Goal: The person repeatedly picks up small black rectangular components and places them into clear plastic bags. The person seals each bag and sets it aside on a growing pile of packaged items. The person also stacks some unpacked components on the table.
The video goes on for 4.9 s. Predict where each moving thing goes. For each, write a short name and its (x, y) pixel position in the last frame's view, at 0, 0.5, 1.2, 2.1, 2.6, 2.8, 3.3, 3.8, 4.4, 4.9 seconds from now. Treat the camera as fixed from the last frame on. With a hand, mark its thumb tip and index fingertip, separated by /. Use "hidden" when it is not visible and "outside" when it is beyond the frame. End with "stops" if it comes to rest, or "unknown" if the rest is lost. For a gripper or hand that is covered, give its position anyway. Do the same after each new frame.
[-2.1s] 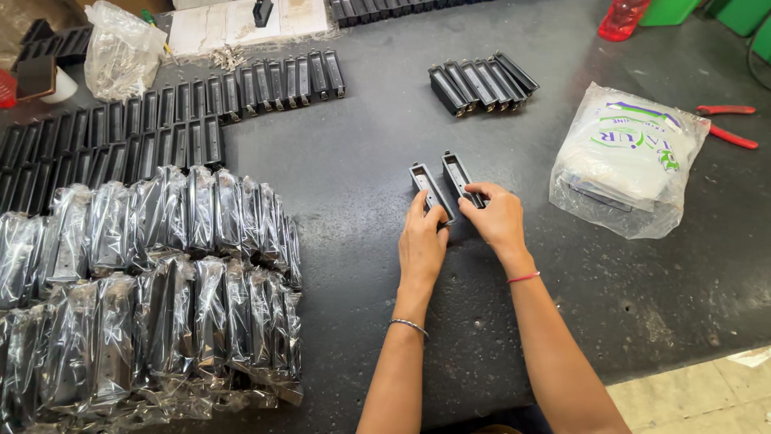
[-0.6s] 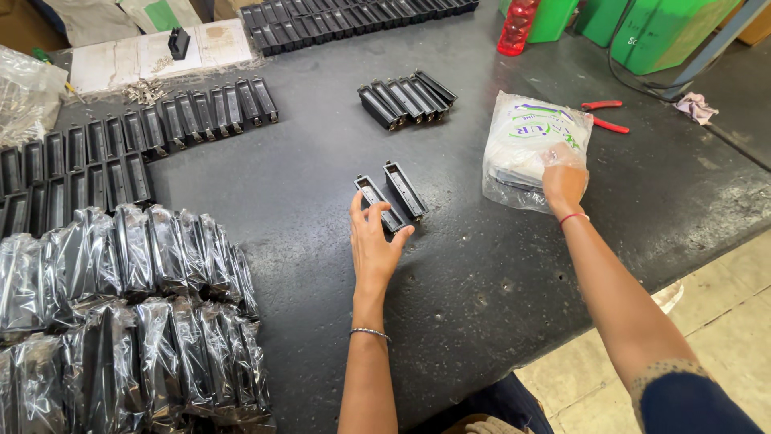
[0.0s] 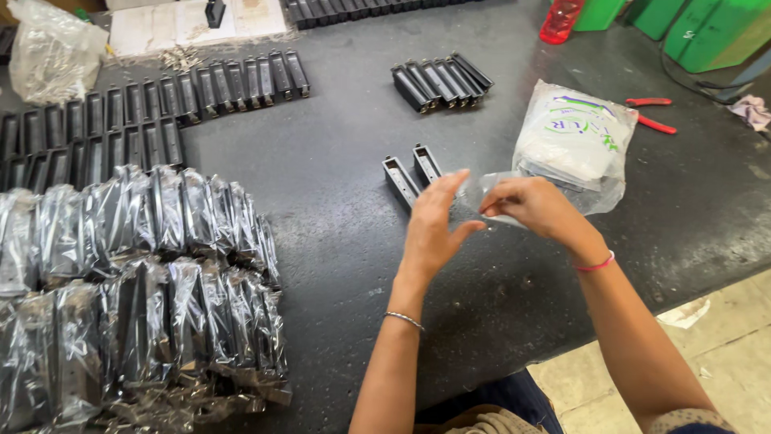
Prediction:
small clear plastic bag: (496, 200) (459, 236) (426, 247) (430, 241) (430, 234) (430, 237) (416, 235) (379, 225) (411, 261) (425, 253)
small clear plastic bag: hidden (469, 230) (497, 210) (519, 212) (510, 194) (522, 185) stops
left hand: (481, 226)/(461, 175) (420, 193)/(416, 197) (391, 189)/(376, 214) (389, 189)/(377, 211) (383, 188)/(374, 204) (384, 189)/(375, 205) (369, 185)/(365, 196) (321, 199)/(311, 198) (394, 193)/(388, 189) (389, 191)/(395, 194)
right hand: (493, 210)/(486, 205) (464, 194)/(470, 184) (493, 233)/(499, 204) (493, 205)/(494, 179) (479, 183)/(488, 172) (483, 172)/(499, 154) (479, 164)/(487, 156) (412, 192)/(409, 189) (407, 200)/(407, 197) (414, 190)/(409, 195)

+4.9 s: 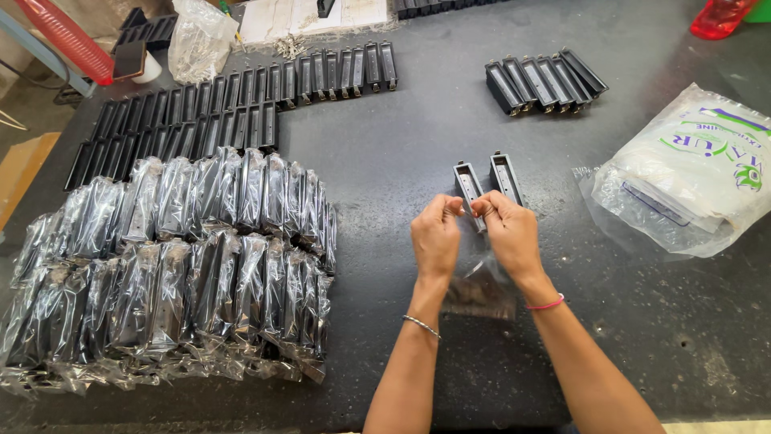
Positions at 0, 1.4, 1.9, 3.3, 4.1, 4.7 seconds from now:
small clear plastic bag: (479, 270) (479, 281) (472, 275) (568, 201) (424, 226) (403, 221)
left hand: (453, 200)/(458, 203) (467, 205)/(470, 205) (437, 197)/(445, 208) (548, 259)/(541, 273) (374, 212)/(366, 213) (399, 200)/(381, 184)
right hand: (480, 202)/(474, 206) (479, 200)/(480, 217) (478, 213)/(472, 217) (524, 178)/(545, 162) (433, 267)/(429, 206) (429, 263)/(443, 199)

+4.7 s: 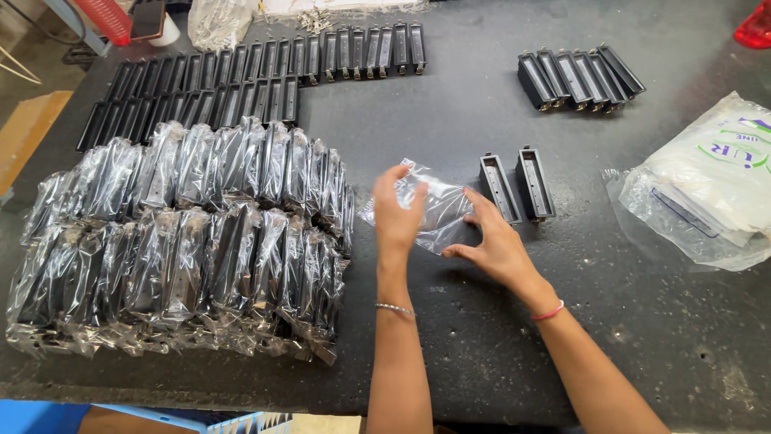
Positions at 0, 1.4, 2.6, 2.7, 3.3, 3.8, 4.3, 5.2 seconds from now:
black rectangular plastic component: (499, 189) (480, 209) (443, 206) (441, 208) (447, 223) (457, 242) (450, 246) (481, 212)
small clear plastic bag: (424, 209) (420, 202) (435, 208) (433, 208) (460, 215) (456, 240) (454, 242) (471, 199)
left hand: (422, 187)/(405, 169) (470, 199)/(461, 187) (493, 227)/(495, 209) (495, 227)/(497, 209) (447, 217)/(455, 207) (460, 205)/(414, 188) (452, 213)/(439, 213) (458, 232)/(436, 186)
right hand: (448, 254)/(468, 189) (494, 208)/(492, 208) (484, 231)/(477, 214) (481, 230)/(472, 222) (508, 202)/(499, 197) (528, 191)/(518, 187) (497, 211)/(492, 203) (495, 203)/(492, 195)

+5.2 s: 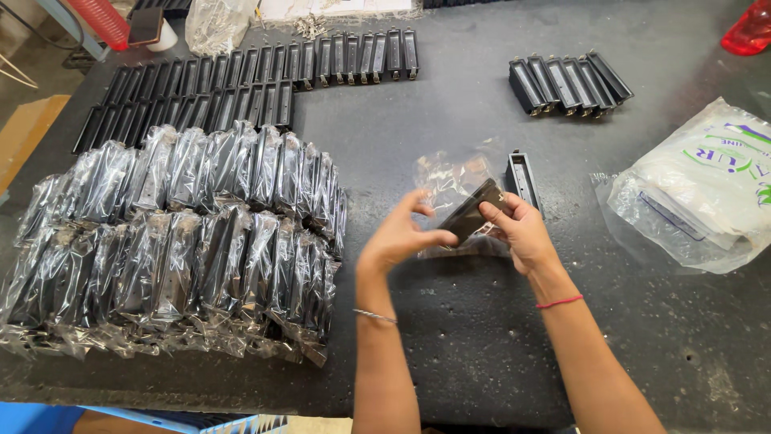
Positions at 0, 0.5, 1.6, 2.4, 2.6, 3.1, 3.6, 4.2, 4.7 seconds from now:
black rectangular plastic component: (470, 215) (451, 238) (458, 237) (460, 236) (461, 212) (469, 214) stops
small clear plastic bag: (461, 203) (451, 233) (459, 228) (464, 229) (468, 207) (474, 212) stops
left hand: (448, 234)/(426, 189) (441, 198)/(435, 197) (464, 207)/(437, 186) (472, 209)/(467, 199) (473, 205)/(461, 194) (480, 209)/(475, 197) (482, 214)/(474, 199) (485, 214)/(473, 203) (481, 212)/(473, 190)
right hand: (485, 206)/(483, 198) (467, 226)/(460, 214) (473, 225)/(463, 216) (475, 226)/(471, 206) (486, 218)/(485, 197) (500, 202)/(493, 187) (497, 202)/(488, 192) (498, 200)/(499, 192) (494, 202)/(492, 199)

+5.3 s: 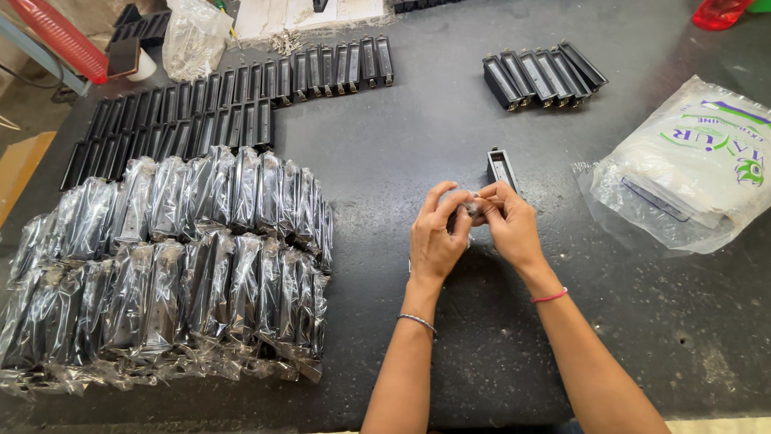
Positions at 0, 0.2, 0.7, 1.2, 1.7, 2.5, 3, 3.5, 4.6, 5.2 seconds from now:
black rectangular plastic component: (453, 219) (453, 219) (457, 222) (459, 224) (462, 224) (462, 226) (465, 219) (460, 209) (28, 305) (42, 296)
small clear plastic bag: (460, 213) (460, 213) (461, 215) (465, 218) (467, 219) (466, 222) (465, 219) (460, 206) (26, 304) (41, 295)
left hand: (462, 209)/(465, 197) (462, 208)/(465, 196) (468, 209)/(465, 196) (471, 210)/(472, 200) (472, 212)/(474, 201) (474, 213)/(475, 203) (474, 205)/(469, 198) (475, 232)/(450, 200) (74, 290)/(29, 278) outside
right hand: (478, 199)/(476, 201) (481, 195)/(474, 200) (477, 203)/(475, 203) (481, 201)/(482, 199) (486, 200)/(477, 202) (485, 201)/(482, 201) (485, 192)/(482, 193) (483, 185)/(484, 188) (459, 204)/(452, 203) (456, 207)/(450, 207)

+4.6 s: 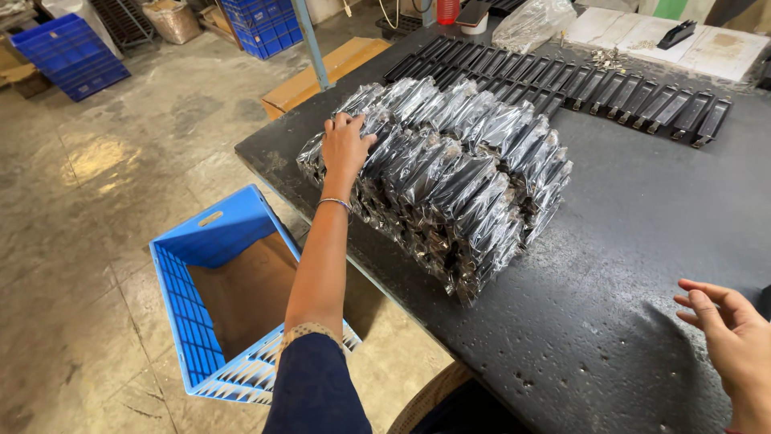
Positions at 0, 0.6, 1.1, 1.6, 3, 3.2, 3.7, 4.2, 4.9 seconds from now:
black rectangular plastic component: (765, 301) (765, 301) (765, 301) (765, 301) (722, 284) stops
small clear plastic bag: outside outside outside outside outside outside outside outside (685, 296)
left hand: (375, 136)/(364, 114) (339, 117)/(333, 109) (374, 124)/(370, 110) (375, 122)/(375, 110) (660, 261)/(659, 247) (660, 260)/(658, 245) (660, 261)/(662, 249) (682, 270)/(685, 250) (679, 285)/(683, 261)
right hand: (699, 291)/(688, 286) (694, 292)/(683, 287) (695, 298)/(686, 292) (688, 298)/(677, 293) (699, 305)/(757, 294) outside outside outside (718, 293)/(724, 287)

